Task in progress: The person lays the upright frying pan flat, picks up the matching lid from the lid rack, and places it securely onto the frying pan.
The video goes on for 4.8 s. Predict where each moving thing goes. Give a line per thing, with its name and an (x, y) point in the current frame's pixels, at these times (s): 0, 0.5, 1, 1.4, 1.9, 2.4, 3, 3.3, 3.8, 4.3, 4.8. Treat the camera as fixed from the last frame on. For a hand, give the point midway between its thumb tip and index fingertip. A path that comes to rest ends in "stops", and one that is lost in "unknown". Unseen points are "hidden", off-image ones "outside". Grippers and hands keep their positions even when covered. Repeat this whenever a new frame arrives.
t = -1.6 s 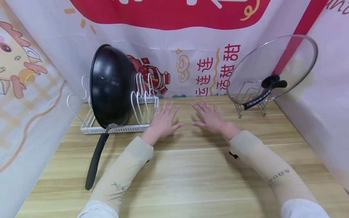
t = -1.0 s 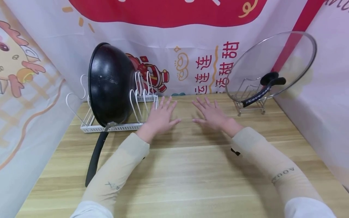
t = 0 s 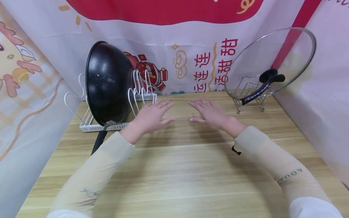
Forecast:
left hand: (171, 111) (163, 115) (153, 121) (144, 123) (128, 125) (106, 125) (90, 125) (84, 125) (92, 128) (97, 131) (100, 139)
right hand: (185, 110) (185, 112) (180, 114) (175, 116) (166, 122) (157, 128) (140, 135) (132, 141) (120, 152) (102, 162) (93, 166)

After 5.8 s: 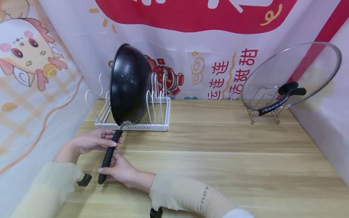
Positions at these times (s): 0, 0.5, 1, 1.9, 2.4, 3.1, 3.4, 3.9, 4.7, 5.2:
black frying pan: (129, 90) (129, 89) (129, 89) (127, 81) (122, 73) (123, 61) (131, 60) (146, 56) (175, 57) (183, 58)
left hand: (117, 141) (118, 141) (118, 141) (115, 137) (113, 134) (112, 129) (114, 128) (120, 123) (143, 120) (156, 119)
right hand: (100, 163) (100, 162) (100, 161) (99, 157) (97, 156) (95, 155) (94, 153) (98, 151) (118, 154) (136, 153)

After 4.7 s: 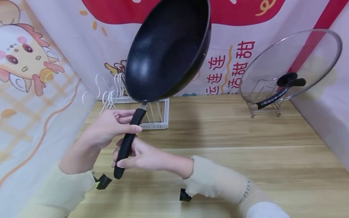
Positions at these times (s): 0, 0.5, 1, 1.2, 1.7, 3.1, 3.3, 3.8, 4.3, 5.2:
black frying pan: (167, 54) (175, 55) (182, 59) (182, 61) (189, 66) (197, 80) (198, 82) (200, 88) (198, 90) (198, 98)
left hand: (138, 120) (152, 119) (164, 119) (170, 120) (180, 121) (195, 129) (197, 131) (198, 134) (197, 136) (196, 139)
right hand: (115, 154) (132, 153) (146, 152) (152, 152) (164, 151) (183, 159) (185, 159) (187, 161) (187, 161) (186, 164)

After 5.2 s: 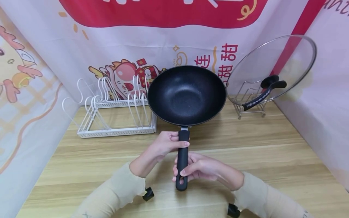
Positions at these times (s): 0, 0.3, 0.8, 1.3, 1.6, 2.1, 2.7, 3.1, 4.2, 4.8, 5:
black frying pan: (187, 101) (187, 103) (188, 106) (188, 109) (188, 111) (188, 111) (188, 111) stops
left hand: (185, 142) (186, 143) (187, 145) (188, 148) (188, 149) (188, 148) (188, 148) (189, 147) (188, 149) stops
right hand: (176, 169) (176, 170) (178, 171) (180, 174) (180, 174) (181, 174) (182, 175) (183, 173) (183, 176) (185, 179) (185, 178)

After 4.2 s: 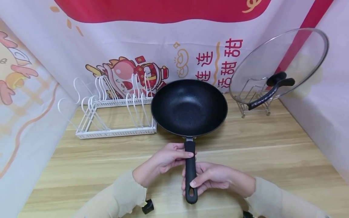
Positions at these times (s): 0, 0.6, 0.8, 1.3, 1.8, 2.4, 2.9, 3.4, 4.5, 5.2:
left hand: (190, 151) (190, 151) (190, 152) (182, 152) (182, 145) (209, 105) (236, 86) (246, 91) (253, 95) (253, 92)
right hand: (184, 180) (186, 183) (186, 183) (190, 183) (202, 171) (241, 119) (273, 91) (269, 90) (263, 91) (263, 90)

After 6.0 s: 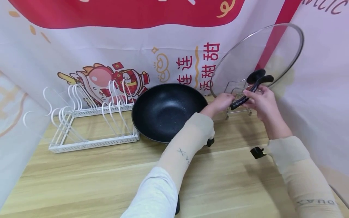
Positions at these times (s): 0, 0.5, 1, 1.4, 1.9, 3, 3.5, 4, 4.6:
glass lid with black handle: (257, 64) (260, 61) (262, 56) (263, 54) (264, 52) (252, 46) (236, 51) (220, 57) (208, 60)
left hand: (233, 97) (232, 95) (230, 93) (227, 94) (219, 94) (198, 80) (187, 84) (178, 87) (167, 92)
right hand: (244, 89) (246, 86) (248, 83) (248, 82) (249, 81) (241, 81) (231, 83) (221, 85) (216, 79)

